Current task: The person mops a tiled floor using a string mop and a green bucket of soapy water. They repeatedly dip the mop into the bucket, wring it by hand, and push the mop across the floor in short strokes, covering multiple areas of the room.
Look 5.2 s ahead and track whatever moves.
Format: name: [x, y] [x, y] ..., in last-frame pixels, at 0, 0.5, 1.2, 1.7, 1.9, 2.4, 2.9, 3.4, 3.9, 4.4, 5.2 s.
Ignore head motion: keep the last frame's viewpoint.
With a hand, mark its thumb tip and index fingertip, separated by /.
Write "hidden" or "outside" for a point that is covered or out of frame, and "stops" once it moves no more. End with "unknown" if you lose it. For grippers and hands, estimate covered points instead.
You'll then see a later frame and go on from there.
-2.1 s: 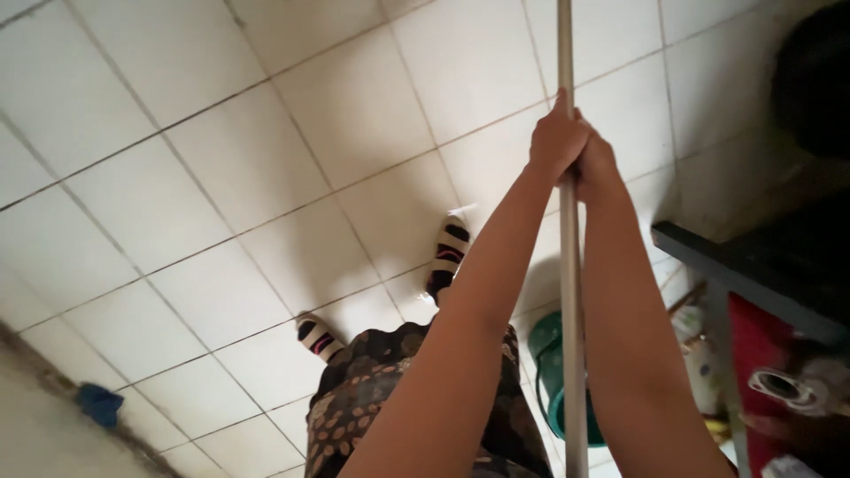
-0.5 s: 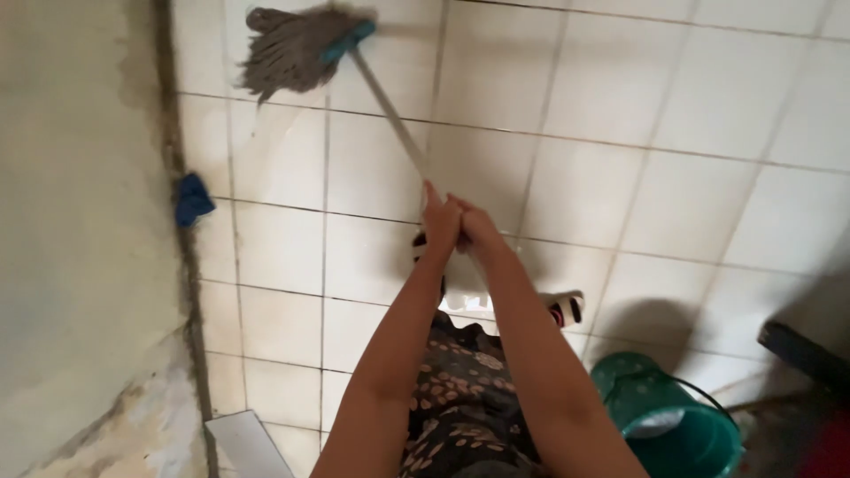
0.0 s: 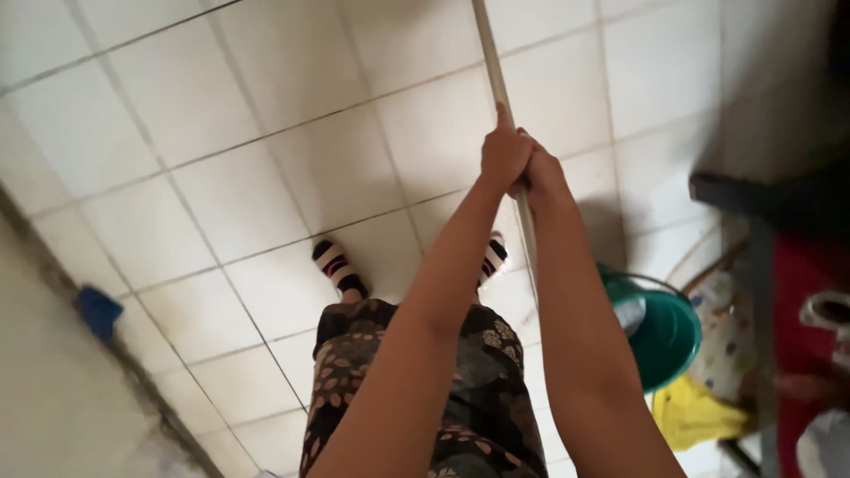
string mop with metal handle and teal head: [495, 80] [579, 127] [325, 212] [303, 277] [385, 248] [631, 160] [626, 186] [451, 236] [360, 303] [508, 284] [674, 215]
left hand: [524, 135]/[500, 101] [589, 179]/[574, 146] [362, 245]/[343, 222] [350, 305]/[326, 286] [424, 278]/[397, 259] [636, 215]/[625, 173] [625, 240]/[620, 203] [463, 293]/[447, 258] [381, 350]/[364, 322] [530, 339]/[508, 306] [678, 266]/[675, 223]
right hand: [521, 144]/[516, 150] [585, 186]/[574, 192] [352, 246]/[353, 254] [348, 299]/[347, 311] [439, 270]/[433, 283] [640, 211]/[621, 225] [614, 235]/[595, 242] [464, 282]/[451, 293] [389, 341]/[380, 353] [545, 336]/[530, 347] [637, 271]/[623, 280]

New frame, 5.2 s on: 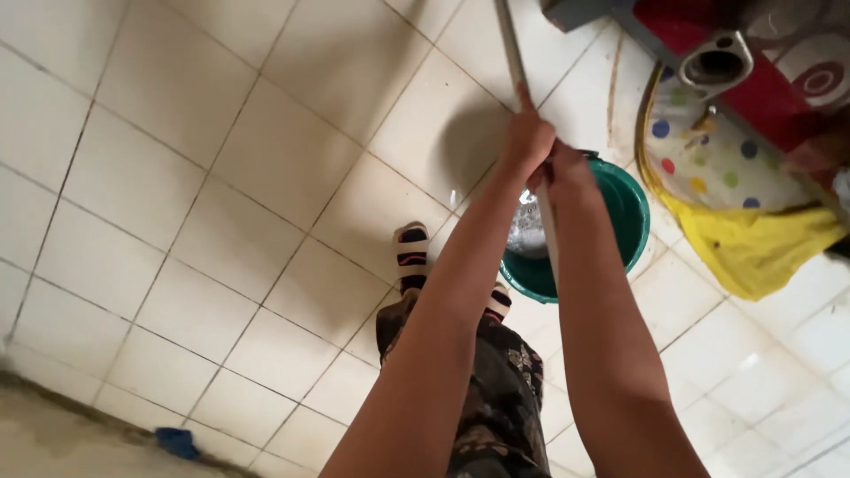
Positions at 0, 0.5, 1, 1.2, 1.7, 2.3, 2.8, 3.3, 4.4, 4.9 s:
string mop with metal handle and teal head: [517, 69] [533, 131] [562, 44] [558, 63] [475, 175] [314, 330] [189, 419] [232, 451] [262, 454] [171, 455]
left hand: [538, 124]/[513, 80] [556, 197]/[537, 153] [579, 94]/[569, 74] [565, 114]/[555, 68] [512, 222]/[486, 193] [369, 333]/[346, 317] [227, 410]/[208, 403] [264, 441]/[251, 439] [294, 463]/[278, 457] [209, 441]/[194, 439]
right hand: [541, 146]/[531, 166] [553, 203]/[546, 229] [571, 118]/[548, 130] [559, 142]/[546, 158] [505, 246]/[504, 265] [368, 400]/[385, 399] [240, 438]/[254, 435] [310, 450]/[308, 445] [338, 451]/[340, 444] [211, 467]/[215, 457]

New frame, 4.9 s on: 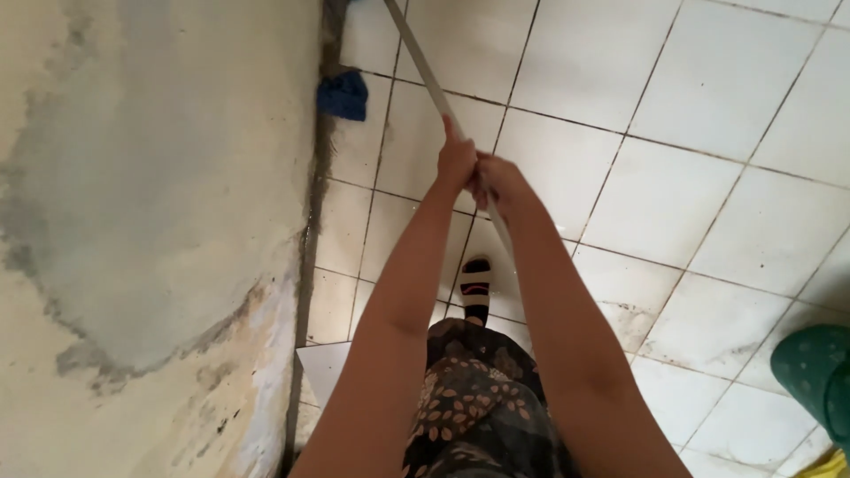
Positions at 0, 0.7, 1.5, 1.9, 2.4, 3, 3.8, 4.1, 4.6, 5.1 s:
string mop with metal handle and teal head: [438, 97] [607, 130] [569, 293] [505, 171] [454, 173] [491, 272] [771, 190] [794, 293] [691, 387] [645, 367]
left hand: [472, 141]/[442, 113] [618, 195]/[607, 150] [613, 389]/[571, 332] [525, 236]/[503, 195] [484, 224]/[462, 195] [523, 342]/[499, 302] [745, 228]/[742, 182] [761, 328]/[766, 291] [682, 469]/[670, 432] [628, 384]/[626, 375]
right hand: [475, 168]/[466, 162] [600, 217]/[603, 204] [560, 382]/[552, 388] [504, 283]/[507, 279] [475, 273]/[484, 237] [518, 354]/[514, 350] [750, 263]/[748, 250] [753, 347]/[741, 364] [646, 454]/[624, 449] [641, 380]/[633, 377]

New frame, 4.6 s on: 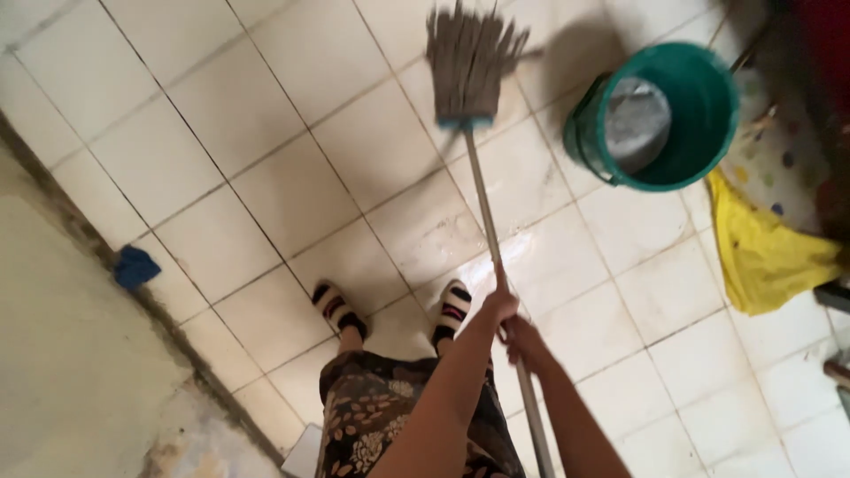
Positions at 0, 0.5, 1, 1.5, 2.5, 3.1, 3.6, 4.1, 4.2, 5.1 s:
string mop with metal handle and teal head: [490, 235] [485, 246] [516, 263] [604, 302] [712, 283] [657, 227] [657, 215] [695, 247] [716, 240] [698, 292]
left hand: [522, 298]/[510, 278] [476, 270]/[474, 264] [467, 297]/[463, 295] [513, 246]/[518, 259] [629, 227]/[626, 230] [590, 185]/[582, 192] [592, 176]/[589, 185] [584, 147]/[581, 169] [593, 131]/[592, 160] [614, 143]/[616, 138]
right hand: [507, 310]/[501, 320] [484, 259]/[492, 261] [531, 310]/[526, 310] [615, 395]/[590, 387] [725, 362]/[699, 361] [659, 252]/[648, 272] [638, 157]/[628, 173] [672, 184]/[660, 199] [699, 196]/[686, 211] [656, 174]/[636, 174]

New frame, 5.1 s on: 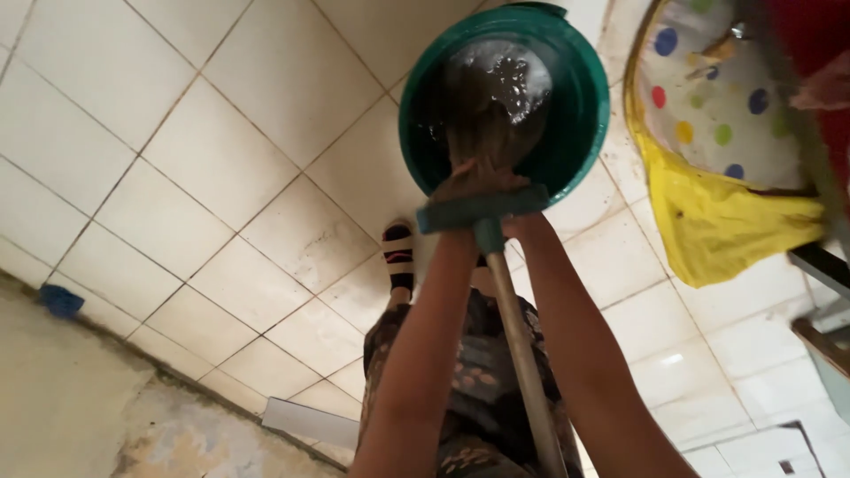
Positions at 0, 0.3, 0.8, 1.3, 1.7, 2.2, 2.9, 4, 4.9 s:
string mop with metal handle and teal head: [523, 358] [522, 359] [565, 351] [555, 366] [557, 371] [570, 353] [550, 342] [279, 209] [215, 285]
left hand: [449, 154]/[466, 135] [475, 211]/[484, 195] [531, 174]/[528, 195] [525, 189]/[517, 202] [530, 205]/[536, 212] [531, 184]/[529, 204] [479, 155]/[476, 155] [248, 221]/[280, 219] [289, 273]/[297, 260]
right hand: [487, 207]/[481, 193] [542, 97]/[471, 88] [524, 111]/[535, 102] [539, 84]/[527, 98] [520, 78]/[484, 74] [517, 94]/[520, 91] [552, 124]/[506, 147] [291, 241]/[324, 220] [213, 370]/[213, 328]

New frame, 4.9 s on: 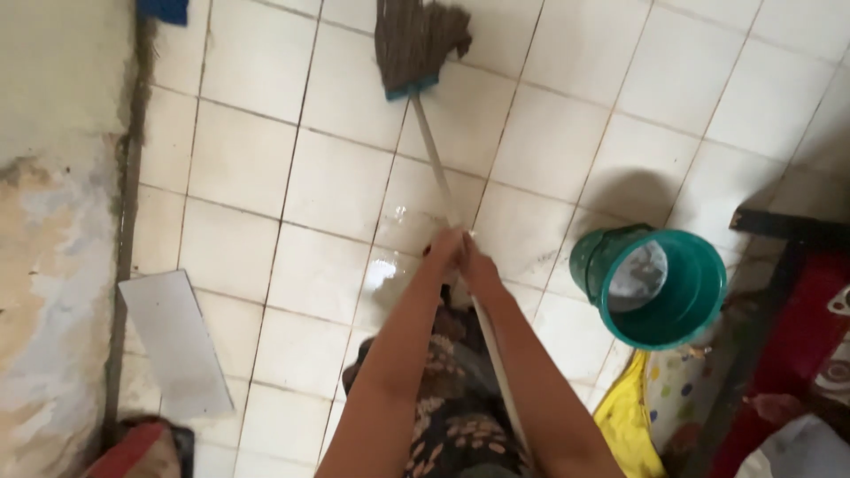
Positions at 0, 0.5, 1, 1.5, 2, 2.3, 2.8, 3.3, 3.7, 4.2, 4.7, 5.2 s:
string mop with metal handle and teal head: [448, 202] [390, 192] [312, 135] [252, 30] outside outside outside outside outside outside [354, 98] [382, 16]
left hand: [464, 241]/[462, 237] [414, 236]/[402, 217] [334, 175]/[325, 157] [277, 76]/[271, 65] outside outside [440, 5]/outside [442, 0]/outside outside [277, 32]/[261, 9] [370, 150]/[354, 120] [400, 67]/[389, 44]
right hand: [454, 257]/[462, 232] [403, 273]/[410, 233] [334, 205]/[339, 172] [269, 105]/[274, 66] outside outside [417, 7]/[433, 5] [430, 35]/[442, 42] outside [286, 53]/[298, 60] [365, 175]/[376, 174] [396, 81]/[404, 81]

